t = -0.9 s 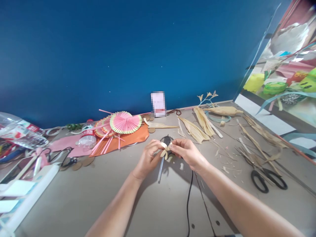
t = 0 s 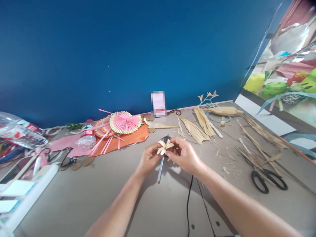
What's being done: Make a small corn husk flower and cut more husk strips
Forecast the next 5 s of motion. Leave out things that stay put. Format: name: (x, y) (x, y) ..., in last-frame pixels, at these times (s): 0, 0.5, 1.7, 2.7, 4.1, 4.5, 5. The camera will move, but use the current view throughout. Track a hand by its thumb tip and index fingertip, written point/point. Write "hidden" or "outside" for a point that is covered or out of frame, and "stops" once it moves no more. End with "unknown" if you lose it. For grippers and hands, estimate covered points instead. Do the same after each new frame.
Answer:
small corn husk flower: (164, 147) (165, 149) (164, 146) (145, 136) (151, 138) stops
black hot glue gun: (166, 147) (166, 147) (166, 147) (179, 132) (171, 141) stops
left hand: (165, 150)/(167, 151) (166, 152)/(168, 155) (164, 150)/(167, 151) (146, 139)/(149, 140) (153, 142)/(155, 143) stops
right hand: (166, 153)/(167, 148) (168, 152)/(169, 150) (166, 150)/(169, 146) (177, 141)/(177, 141) (171, 144)/(174, 154) (172, 146)/(174, 153) (171, 147)/(176, 158)

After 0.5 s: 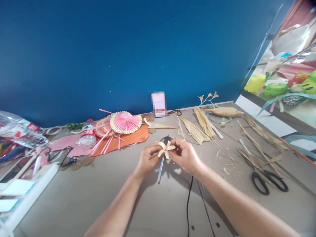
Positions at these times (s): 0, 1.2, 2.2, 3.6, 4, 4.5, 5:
small corn husk flower: (165, 149) (164, 146) (145, 136) (152, 139) stops
black hot glue gun: (166, 147) (166, 147) (179, 132) (171, 141) stops
left hand: (166, 152)/(168, 156) (164, 150)/(168, 152) (146, 140)/(149, 140) (153, 142)/(155, 143) stops
right hand: (168, 153)/(169, 151) (167, 151)/(169, 147) (177, 141)/(178, 142) (172, 145)/(175, 155) (172, 147)/(174, 154) (171, 147)/(176, 158) (171, 149)/(174, 157)

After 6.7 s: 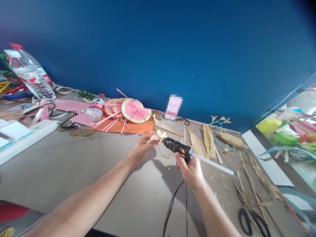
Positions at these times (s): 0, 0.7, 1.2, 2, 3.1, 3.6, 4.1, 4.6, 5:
small corn husk flower: (159, 136) (160, 137) (160, 137) (154, 131) (169, 146) (169, 147) (169, 148) stops
black hot glue gun: (177, 147) (176, 148) (176, 149) (177, 145) (171, 152) stops
left hand: (159, 140)/(161, 140) (159, 140)/(161, 141) (159, 140)/(161, 141) (155, 135)/(156, 135) (169, 150)/(170, 152) (169, 150)/(169, 152) (170, 152)/(172, 155) stops
right hand: (176, 155)/(174, 160) (175, 156)/(174, 160) (175, 156)/(175, 158) (175, 154)/(177, 147) (170, 152)/(174, 147) (172, 151)/(174, 147) (172, 152)/(173, 151) stops

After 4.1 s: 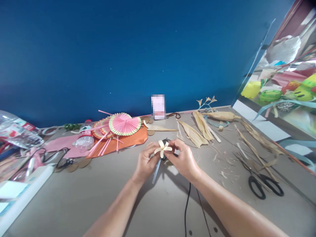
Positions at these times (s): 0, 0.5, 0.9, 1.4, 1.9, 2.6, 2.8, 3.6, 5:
small corn husk flower: (162, 149) (164, 149) (164, 150) (158, 145) (162, 147) (161, 148) (158, 145) (162, 151) (165, 157)
left hand: (163, 152)/(166, 154) (162, 153)/(166, 156) (163, 153)/(166, 156) (159, 149)/(163, 149) (162, 150)/(166, 151) (162, 151)/(162, 150) (159, 149)/(159, 149) (161, 153)/(161, 153) (163, 158)/(164, 158)
right hand: (166, 151)/(167, 150) (166, 152)/(167, 150) (166, 152)/(167, 151) (164, 152)/(164, 151) (165, 154)/(164, 155) (167, 152)/(165, 155) (167, 151)/(164, 150) (166, 154)/(165, 154) (168, 158)/(171, 156)

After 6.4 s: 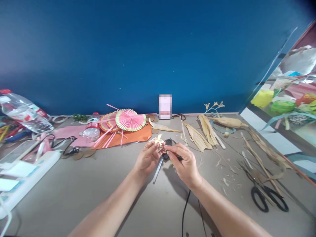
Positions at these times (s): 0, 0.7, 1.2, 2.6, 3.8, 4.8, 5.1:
small corn husk flower: (159, 142) (168, 151) (168, 151) (169, 152) (169, 147) (166, 143) (166, 143)
left hand: (160, 144)/(159, 146) (167, 153)/(168, 153) (166, 154)/(169, 153) (167, 154)/(169, 156) (167, 151)/(170, 151) (167, 147)/(167, 147) (168, 148)/(168, 149)
right hand: (170, 152)/(165, 149) (172, 154)/(169, 155) (172, 154)/(170, 155) (172, 154)/(172, 157) (171, 151)/(171, 153) stops

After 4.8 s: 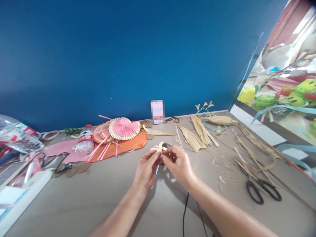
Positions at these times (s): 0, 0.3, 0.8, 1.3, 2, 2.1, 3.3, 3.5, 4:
small corn husk flower: (159, 148) (159, 148) (159, 149) (144, 141) (144, 141) (146, 142) (149, 143) stops
left hand: (160, 152)/(160, 152) (161, 153)/(161, 154) (160, 153)/(162, 155) (145, 144)/(144, 146) (144, 143)/(146, 145) (145, 143)/(148, 144) (150, 145)/(150, 147) stops
right hand: (163, 157)/(163, 156) (164, 156)/(164, 157) (163, 156)/(163, 158) (166, 165)/(169, 152) (161, 162)/(164, 161) (160, 163)/(164, 162) (161, 159)/(164, 159) stops

